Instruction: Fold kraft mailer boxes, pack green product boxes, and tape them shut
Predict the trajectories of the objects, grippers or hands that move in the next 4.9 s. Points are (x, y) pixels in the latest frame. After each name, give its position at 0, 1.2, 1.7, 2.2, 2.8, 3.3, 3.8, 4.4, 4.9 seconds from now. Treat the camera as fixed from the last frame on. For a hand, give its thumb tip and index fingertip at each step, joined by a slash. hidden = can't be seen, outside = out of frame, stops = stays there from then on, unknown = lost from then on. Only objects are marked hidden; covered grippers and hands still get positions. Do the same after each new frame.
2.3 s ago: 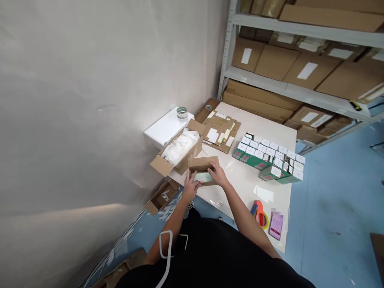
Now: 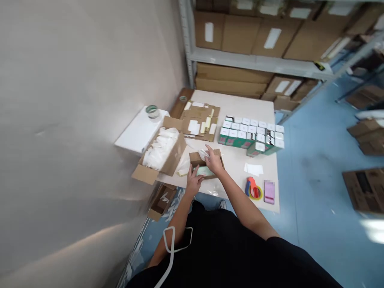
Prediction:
small kraft mailer box: (206, 165) (228, 167) (226, 170) stops
pale green product box: (205, 170) (228, 170) (226, 170) (226, 172) (229, 168) (229, 168) hidden hidden hidden
piece of white packing paper: (203, 154) (235, 166) (232, 167) (230, 168) hidden hidden hidden hidden hidden
left hand: (202, 177)/(204, 177) (220, 173)/(221, 173) (215, 178)/(217, 172) (216, 179)/(217, 173) (217, 173)/(219, 168) (218, 165)/(222, 154) (220, 178)/(219, 162) (221, 176)/(219, 163) (221, 177)/(218, 165)
right hand: (206, 157)/(204, 147) (240, 175)/(239, 166) (237, 177)/(236, 168) (239, 181)/(241, 173) (233, 186)/(233, 176) (233, 189)/(232, 177) (234, 184)/(235, 173) (249, 184)/(250, 184) (244, 189)/(249, 187)

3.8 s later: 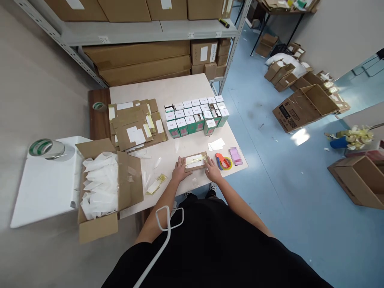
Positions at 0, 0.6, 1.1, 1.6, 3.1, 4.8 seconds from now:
orange and blue tape dispenser: (224, 162) (223, 160) (222, 162) (219, 157) (199, 165) (200, 161)
left hand: (193, 173)/(185, 159) (193, 170)/(185, 160) (194, 171)/(186, 161) (193, 173)/(186, 161) (194, 165)/(193, 163) (176, 166)/(178, 169)
right hand: (207, 171)/(203, 161) (219, 162)/(220, 161) (218, 168)/(221, 162) (218, 163)/(218, 162) (201, 171)/(197, 165) (199, 162)/(205, 160)

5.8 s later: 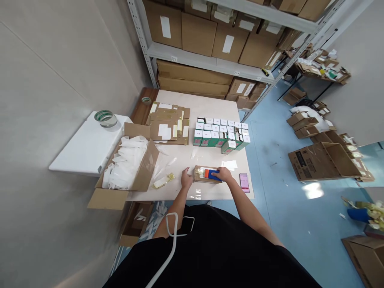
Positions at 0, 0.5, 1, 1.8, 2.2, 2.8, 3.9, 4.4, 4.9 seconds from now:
small kraft mailer box: (205, 174) (206, 175) (207, 175) (209, 174) (208, 174) (196, 174) (206, 176) (206, 173) (203, 173)
orange and blue tape dispenser: (212, 174) (211, 173) (216, 173) (236, 176) (231, 176) (212, 176) (212, 174) (224, 177) (221, 178)
left hand: (195, 177)/(190, 168) (201, 181)/(200, 166) unknown
right hand: (211, 174)/(216, 174) (210, 173)/(216, 170) (216, 174)/(221, 171) (237, 176)/(241, 174) (231, 177)/(236, 175) (214, 176)/(218, 176) (213, 174)/(219, 172) (224, 177)/(230, 177) (222, 178)/(226, 179)

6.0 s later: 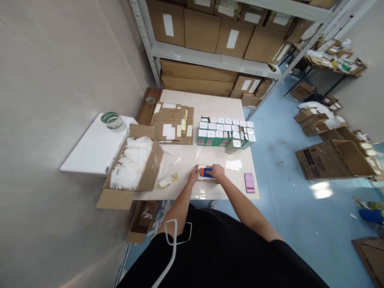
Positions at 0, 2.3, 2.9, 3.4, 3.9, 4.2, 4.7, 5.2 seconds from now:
small kraft mailer box: (206, 174) (196, 171) (207, 171) (207, 170) (207, 171) (207, 170) (207, 169) (206, 160)
orange and blue tape dispenser: (206, 172) (202, 168) (220, 168) (230, 169) (224, 176) (231, 178) stops
left hand: (199, 167)/(198, 164) (194, 164)/(188, 159) (205, 163)/(199, 160) stops
right hand: (206, 172)/(212, 169) (202, 168)/(209, 168) (219, 167)/(226, 166) (231, 170)/(237, 170) (223, 175)/(226, 175) (229, 181)/(230, 178) (212, 168)/(214, 163) (215, 169)/(221, 160)

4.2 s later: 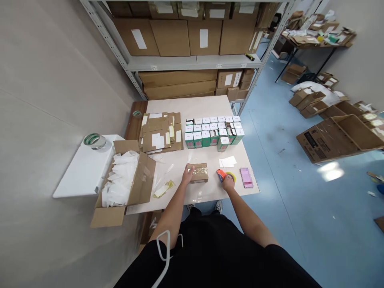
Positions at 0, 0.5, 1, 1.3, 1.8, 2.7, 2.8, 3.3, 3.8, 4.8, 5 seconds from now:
small kraft mailer box: (198, 173) (197, 172) (196, 164) (195, 159) (199, 163) (200, 166) (200, 166) (200, 165) (201, 169) stops
white adhesive label: hidden hidden hidden hidden hidden (226, 162) (227, 162) (229, 159) (230, 161) (204, 157) (202, 157)
right hand: (224, 180)/(225, 177) (202, 170)/(204, 165) (204, 170)/(210, 161) (207, 166)/(211, 156) (228, 162)/(232, 157) (231, 161)/(230, 160) (232, 160)/(231, 161) (235, 160)/(235, 163) (227, 166)/(226, 164) (234, 154)/(232, 155) (228, 155)/(227, 151)

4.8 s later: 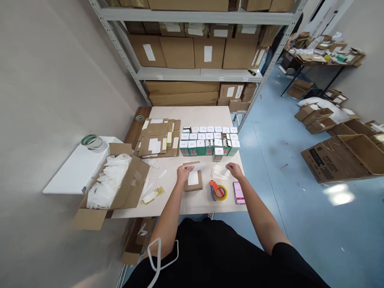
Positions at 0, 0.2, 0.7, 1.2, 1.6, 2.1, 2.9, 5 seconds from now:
white adhesive label: (194, 167) (192, 167) (179, 167) (165, 158) (166, 158) (168, 164) (173, 164) (106, 215)
left hand: (194, 166)/(193, 166) (190, 167)/(189, 167) (178, 171)/(180, 170) (164, 164)/(168, 162) (165, 163)/(168, 161) (172, 165)/(167, 157) (167, 170)/(169, 170) unknown
right hand: (226, 167)/(225, 168) (220, 167)/(219, 163) (184, 170)/(186, 171) (173, 170)/(175, 171) (174, 169)/(175, 169) (174, 168)/(177, 169) (170, 171)/(174, 171) (107, 214)/(117, 208)

